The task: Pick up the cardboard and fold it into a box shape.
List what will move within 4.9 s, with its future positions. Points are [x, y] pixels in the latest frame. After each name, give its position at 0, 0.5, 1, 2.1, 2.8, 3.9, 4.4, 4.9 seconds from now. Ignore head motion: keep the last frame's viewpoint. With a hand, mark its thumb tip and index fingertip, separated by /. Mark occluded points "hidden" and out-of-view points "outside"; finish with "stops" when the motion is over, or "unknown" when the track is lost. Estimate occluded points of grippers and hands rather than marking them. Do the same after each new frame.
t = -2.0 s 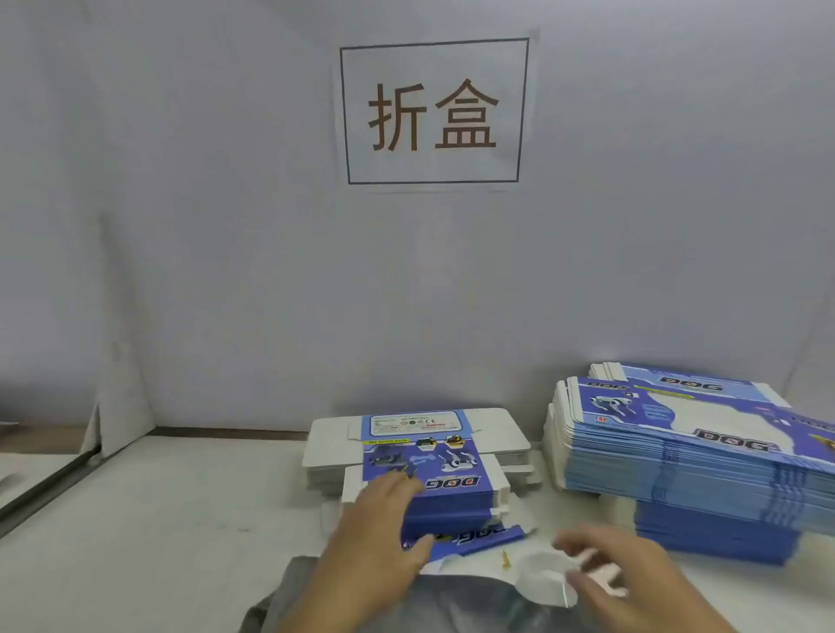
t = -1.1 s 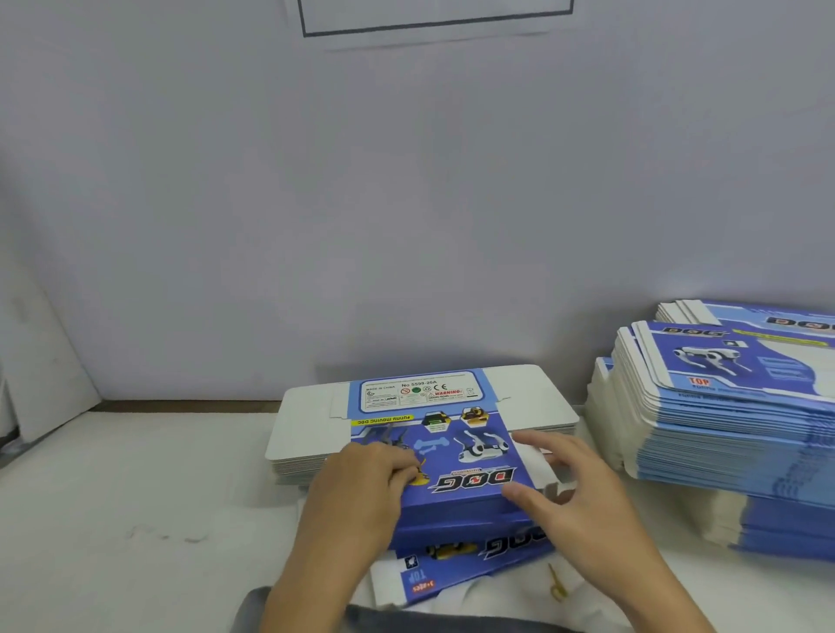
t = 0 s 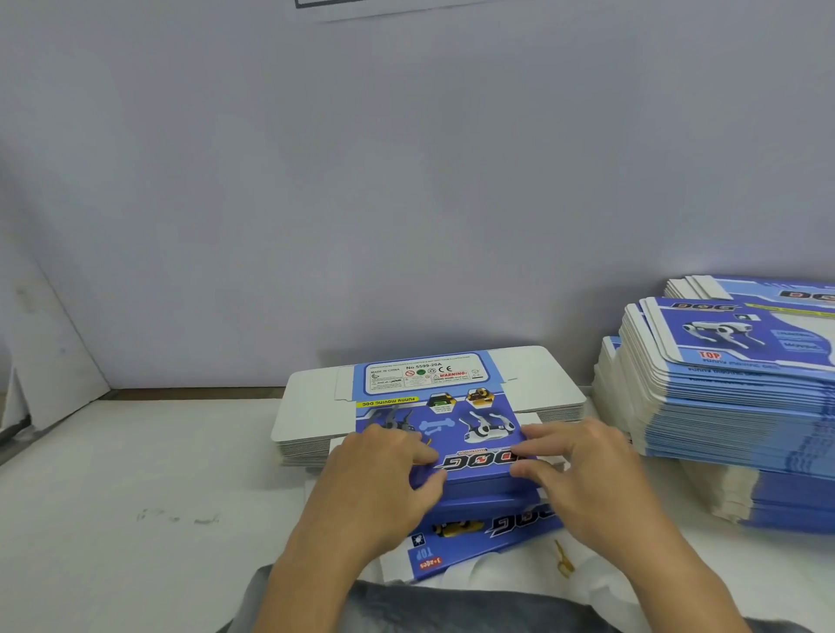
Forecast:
blue DOG toy cardboard box: [431, 418] [438, 412] [437, 393] [474, 332] [467, 314] [465, 321] [514, 355] [566, 391]
left hand: [454, 461]/[445, 438] [430, 467]/[411, 464] [475, 462]/[453, 408] [353, 333]/[358, 301] [557, 348]/[474, 257] [466, 286]/[333, 200] unknown
right hand: [510, 456]/[505, 438] [509, 450]/[505, 439] [526, 413]/[523, 375] [589, 340]/[567, 330] [510, 346]/[458, 315] [532, 311]/[577, 211] unknown

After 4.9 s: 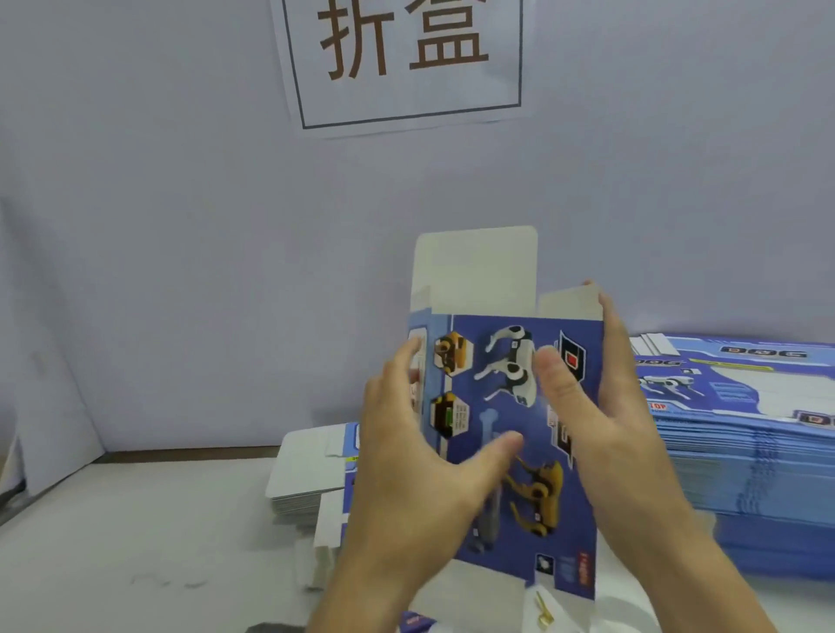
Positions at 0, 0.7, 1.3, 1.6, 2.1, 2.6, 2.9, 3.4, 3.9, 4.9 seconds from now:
blue DOG toy cardboard box: [506, 437] [481, 474] [461, 496] [470, 500] [472, 498] [470, 494] [477, 493] [487, 494] [473, 492] [484, 498]
left hand: [537, 436]/[440, 333] [438, 383]/[399, 294] [370, 377]/[390, 355] [392, 376]/[411, 340] [414, 376]/[431, 360] [444, 382]/[430, 354] [434, 346]/[418, 359] [426, 361]/[427, 324] [407, 362]/[402, 317] [422, 369]/[453, 368]
right hand: [534, 349]/[582, 259] [504, 391]/[556, 271] [526, 372]/[501, 349] [548, 370]/[513, 343] [495, 414]/[497, 349] [517, 382]/[516, 357] [521, 366]/[505, 365] [552, 347]/[514, 347] [535, 354]/[494, 349] [550, 371]/[519, 382]

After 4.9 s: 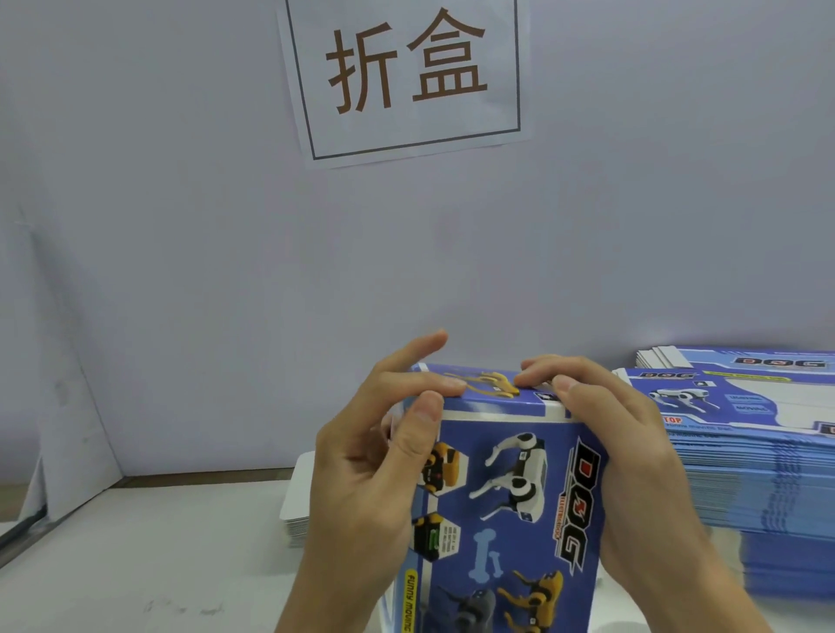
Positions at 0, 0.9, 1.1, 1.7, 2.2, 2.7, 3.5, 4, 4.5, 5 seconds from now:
blue DOG toy cardboard box: [498, 516] hidden [321, 440] [490, 405] [417, 575] [467, 597] [471, 616] [479, 620] outside outside
left hand: [433, 387]/[463, 386] [450, 410]/[406, 345] [280, 354]/[250, 356] [460, 412]/[412, 400] [426, 411]/[395, 357] [421, 423]/[438, 458] [387, 420]/[421, 419] [415, 409]/[420, 435] [416, 452]/[424, 430] [420, 452]/[430, 454]
right hand: [560, 387]/[529, 399] [493, 404]/[487, 366] [492, 368]/[501, 356] [546, 383]/[554, 370] [483, 442]/[499, 358] [517, 421]/[509, 439] [509, 422]/[484, 401] [524, 416]/[521, 460] [498, 443]/[475, 440] [502, 446]/[487, 451]

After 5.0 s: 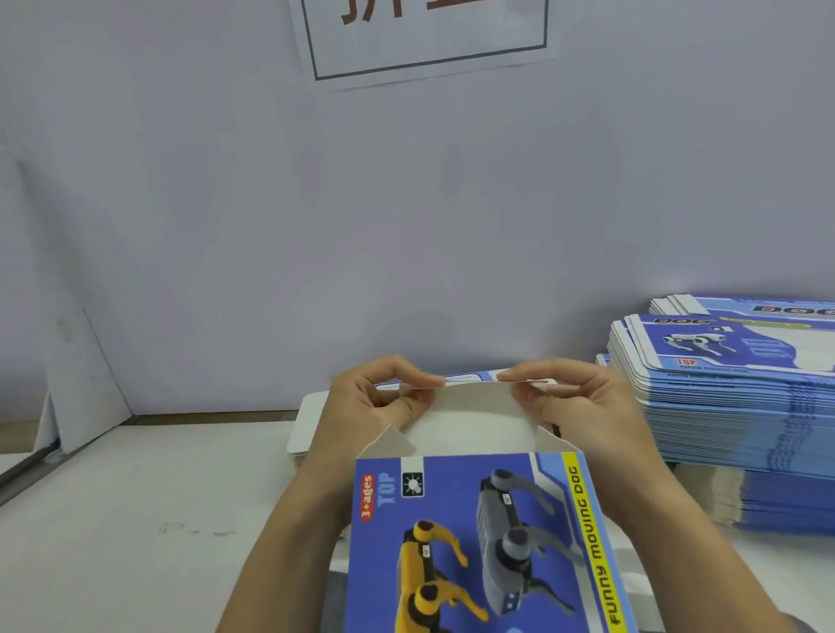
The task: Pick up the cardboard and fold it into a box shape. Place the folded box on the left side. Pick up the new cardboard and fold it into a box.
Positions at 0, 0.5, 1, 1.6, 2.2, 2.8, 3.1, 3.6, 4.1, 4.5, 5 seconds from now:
blue DOG toy cardboard box: [483, 548] [493, 492] outside stops
blue DOG toy cardboard box: [450, 385] [450, 385] [450, 385] [436, 431] [486, 286] [464, 298] [451, 305] [464, 307] [574, 322] [480, 381] [492, 398]
left hand: [429, 384]/[439, 386] [472, 514]/[492, 472] [401, 407]/[383, 363] [446, 493]/[442, 435] [477, 320]/[492, 318] [461, 401]/[458, 292] [447, 393]/[389, 301] [454, 379]/[426, 299] [469, 400]/[477, 300] [453, 310]/[395, 273] [463, 320]/[398, 244]
right hand: [512, 381]/[498, 383] [669, 339]/[654, 303] [619, 367]/[596, 344] [554, 397]/[522, 387] [407, 465]/[439, 337] [500, 413]/[465, 377] [494, 415]/[450, 351] [466, 356]/[492, 219] [596, 325]/[559, 298] [479, 387]/[479, 316] [512, 337]/[595, 199]

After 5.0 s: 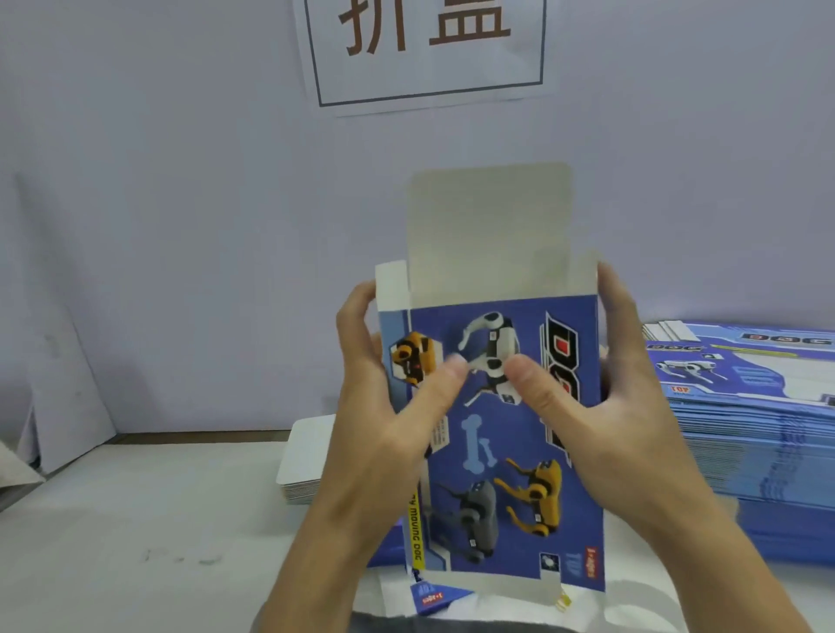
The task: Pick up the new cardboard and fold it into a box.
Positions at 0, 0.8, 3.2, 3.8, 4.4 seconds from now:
blue DOG toy cardboard box: [496, 431] [484, 459] [533, 547] [545, 557] [546, 520]
left hand: [466, 349]/[402, 272] [398, 335]/[419, 352] [423, 388]/[427, 361] [421, 358]/[427, 330] [481, 395]/[452, 307]
right hand: [516, 369]/[595, 236] [552, 339]/[516, 336] [522, 382]/[509, 350] [533, 374]/[518, 336] [591, 330]/[604, 292]

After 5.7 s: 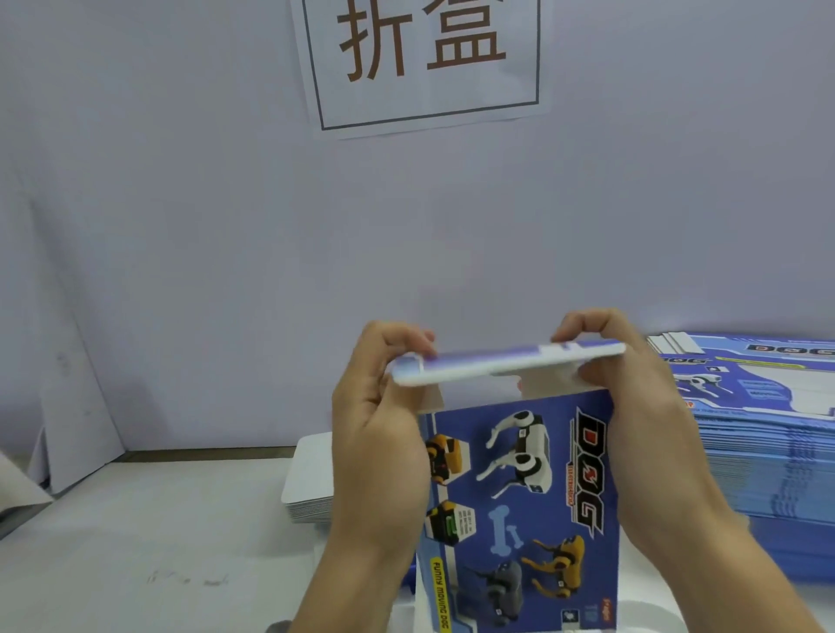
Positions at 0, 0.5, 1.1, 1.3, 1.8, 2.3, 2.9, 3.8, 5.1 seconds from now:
blue DOG toy cardboard box: [515, 502] [509, 485] [505, 490] [509, 489] [500, 495] [497, 498] [504, 499] [345, 364] [489, 502]
left hand: [411, 364]/[445, 348] [418, 359]/[435, 330] [428, 366]/[458, 357] [455, 365]/[474, 355] [434, 375]/[468, 372] [466, 369]/[461, 364] [478, 408]/[484, 377] [205, 365]/[214, 389] [454, 389]/[436, 358]
right hand: [588, 358]/[554, 345] [579, 344]/[546, 321] [582, 367]/[562, 361] [590, 369]/[568, 366] [573, 375]/[556, 373] [545, 378]/[551, 376] [541, 399]/[534, 388] [445, 411]/[451, 475] [516, 396]/[518, 335]

